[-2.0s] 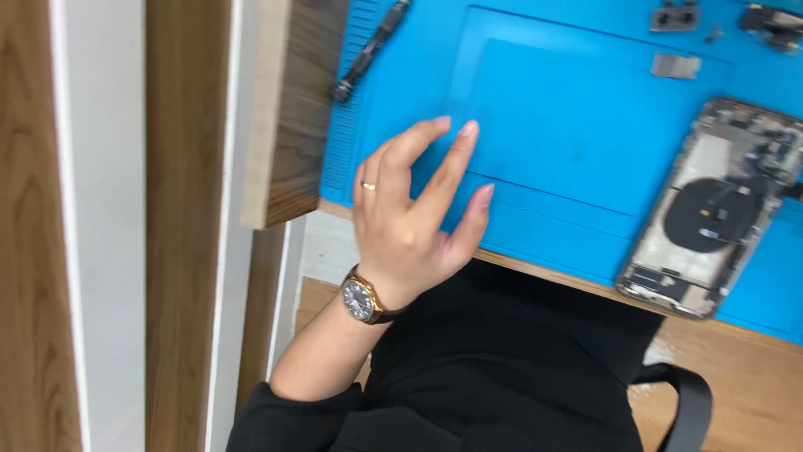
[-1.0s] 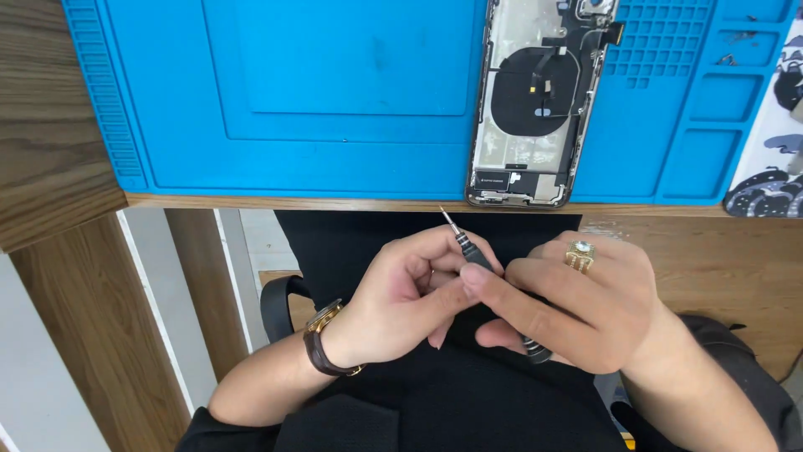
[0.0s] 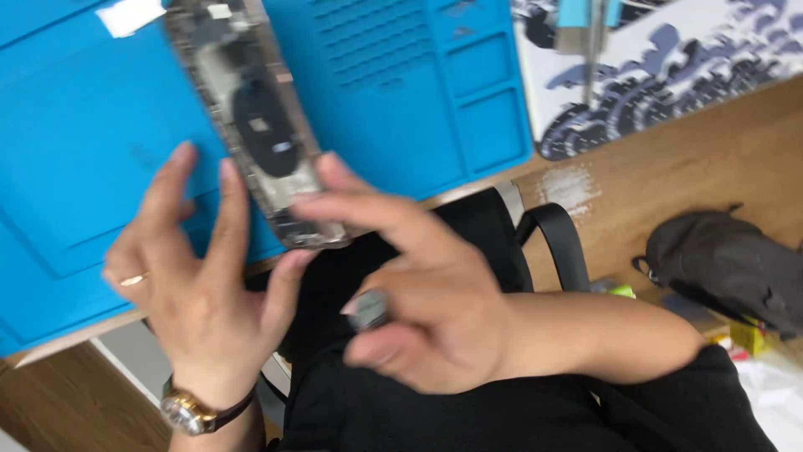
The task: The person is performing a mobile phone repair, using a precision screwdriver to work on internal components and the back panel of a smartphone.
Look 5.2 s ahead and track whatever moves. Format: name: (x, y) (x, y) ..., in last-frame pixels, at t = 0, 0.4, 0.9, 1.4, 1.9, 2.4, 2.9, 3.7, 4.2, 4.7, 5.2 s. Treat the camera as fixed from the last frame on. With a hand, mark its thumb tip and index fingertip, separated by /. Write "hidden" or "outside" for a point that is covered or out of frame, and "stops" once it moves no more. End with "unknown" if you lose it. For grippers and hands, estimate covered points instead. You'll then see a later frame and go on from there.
black precision screwdriver: (369, 311) (366, 321) (426, 226) (289, 253) (268, 263) (268, 227) hidden hidden hidden (474, 130) (286, 263)
opened smartphone back housing: (257, 116) (272, 113) (294, 95) stops
left hand: (308, 247)/(230, 164) (330, 228)/(253, 158) (306, 232)/(207, 155) (269, 229)/(180, 145) (256, 237)/(165, 150) (312, 228)/(169, 170) (284, 247)/(161, 188) (137, 283)/(142, 282) outside outside (127, 233)/(134, 200)
right hand: (371, 352)/(366, 331) (361, 351)/(385, 326) (473, 215)/(434, 223) (283, 250)/(313, 228) (268, 251)/(299, 233) (285, 228)/(281, 181) (302, 223)/(340, 199) unknown

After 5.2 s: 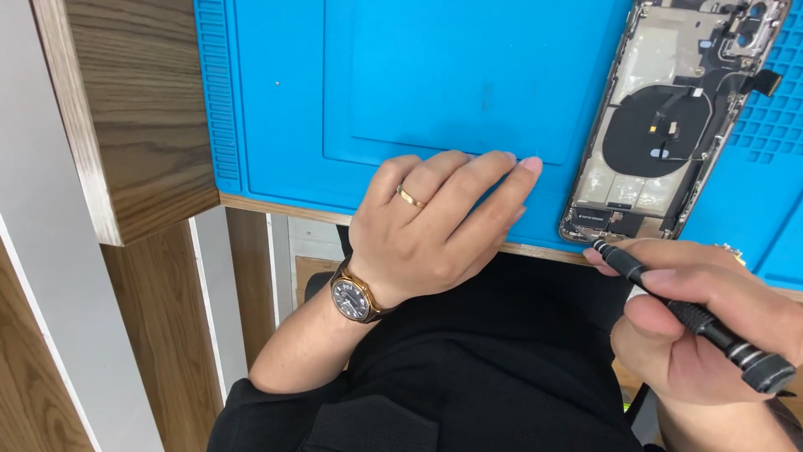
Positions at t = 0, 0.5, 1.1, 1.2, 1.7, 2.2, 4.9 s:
black precision screwdriver: (678, 305) (660, 285) (606, 262) (602, 262) (583, 264) (584, 246) hidden
left hand: (511, 187)/(536, 161) (549, 237)/(549, 157) (533, 322)/(520, 181) (514, 363)/(499, 188) (494, 293)/(477, 222) (511, 254)/(492, 211) (301, 129)/(309, 147)
right hand: (631, 298)/(650, 274) (595, 263)/(624, 233) (571, 297)/(508, 211) (564, 291)/(504, 211) (584, 298)/(549, 240) (601, 285)/(585, 245) unknown

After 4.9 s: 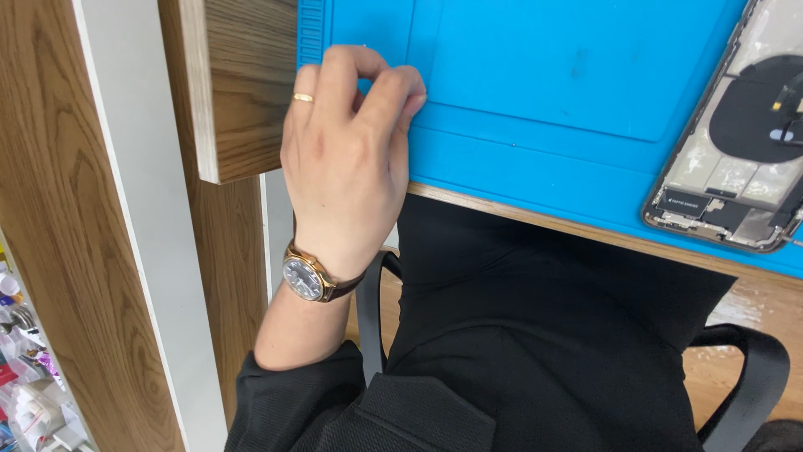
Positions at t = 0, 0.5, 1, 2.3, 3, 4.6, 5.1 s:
black precision screwdriver: hidden hidden outside (763, 307) (711, 252) hidden hidden
left hand: (401, 77)/(405, 97) (359, 68)/(361, 74) (479, 136)/(511, 105) (631, 220)/(702, 178) (579, 186)/(657, 166) (398, 107)/(380, 78) (422, 127)/(410, 84)

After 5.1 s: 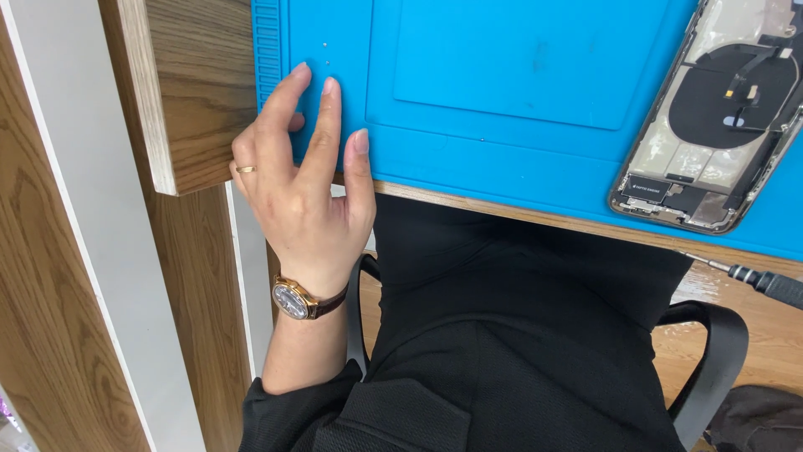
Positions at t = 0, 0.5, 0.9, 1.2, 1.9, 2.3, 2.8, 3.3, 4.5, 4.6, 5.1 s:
black precision screwdriver: hidden outside (775, 281) outside outside outside outside outside outside stops
opened smartphone back housing: (730, 88) (730, 88) (730, 88) (730, 88) (730, 88) (736, 82) (728, 95) (744, 92) (769, 91) stops
left hand: (357, 129)/(339, 85) (396, 146)/(382, 99) (645, 217)/(655, 130) (616, 199)/(632, 131) (653, 207)/(682, 112) (704, 207)/(709, 106) (700, 210)/(699, 125) (698, 205)/(697, 120) (696, 211)/(707, 121) stops

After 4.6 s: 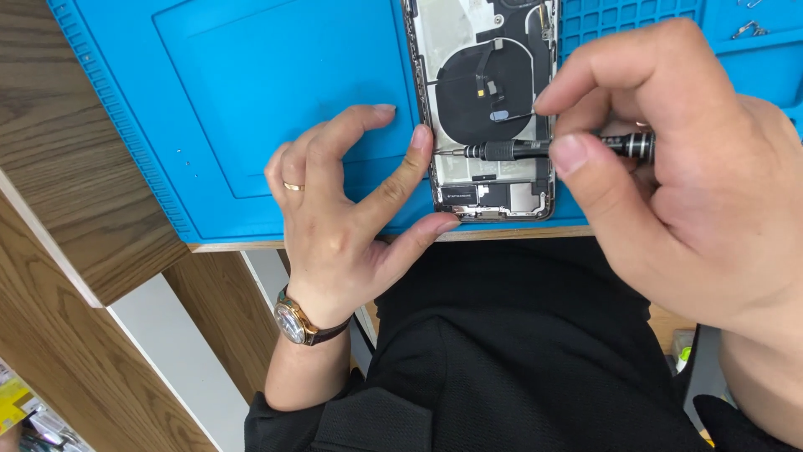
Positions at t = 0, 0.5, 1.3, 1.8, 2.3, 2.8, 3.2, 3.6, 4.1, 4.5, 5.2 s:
black precision screwdriver: (550, 148) (549, 150) (540, 149) (540, 154) (543, 172) (531, 198) (545, 176) (540, 173) (536, 175) (524, 193) (509, 202)
left hand: (455, 215)/(428, 134) (455, 221)/(429, 138) (452, 220)/(419, 142) (452, 223)/(414, 143) (442, 236)/(411, 163) (432, 208)/(416, 185) (421, 181)/(423, 172) (424, 179)/(425, 169) (415, 177)/(420, 167) (413, 203)/(410, 187) (393, 213)/(394, 201)
right hand: (574, 131)/(569, 90) (558, 149)/(587, 65) (559, 131)/(563, 84) (513, 183)/(559, 89) (514, 171)/(535, 160) (503, 197)/(522, 185) (516, 163)/(540, 171) (513, 165)/(535, 166) (530, 157)/(554, 143) (535, 213)/(526, 160) (534, 220)/(521, 177)

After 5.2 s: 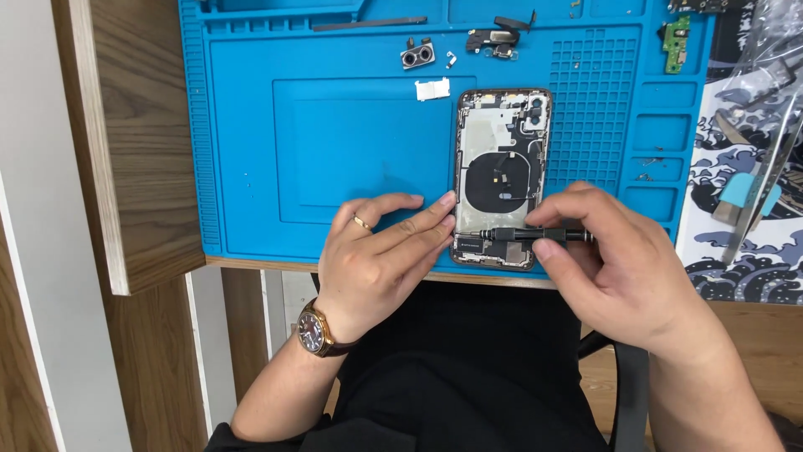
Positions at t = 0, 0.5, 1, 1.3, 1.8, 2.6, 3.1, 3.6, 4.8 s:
black precision screwdriver: (527, 235) (524, 234) (527, 227) (521, 234) (545, 244) (559, 242) (575, 254) (536, 250) (538, 248)
left hand: (446, 234)/(455, 222) (444, 229)/(449, 219) (437, 221)/(446, 212) (447, 228)/(443, 221) (399, 232)/(398, 219) (204, 147)/(220, 105) (459, 241)/(443, 188) (474, 242)/(449, 185) (474, 241)/(449, 187)
right hand: (542, 247)/(536, 220) (531, 246)/(525, 225) (526, 229)/(531, 227) (515, 236)/(525, 233) (536, 248)/(539, 236) (552, 246)/(559, 229) (557, 257)/(563, 243) (506, 258)/(520, 229) (509, 250)/(524, 228)

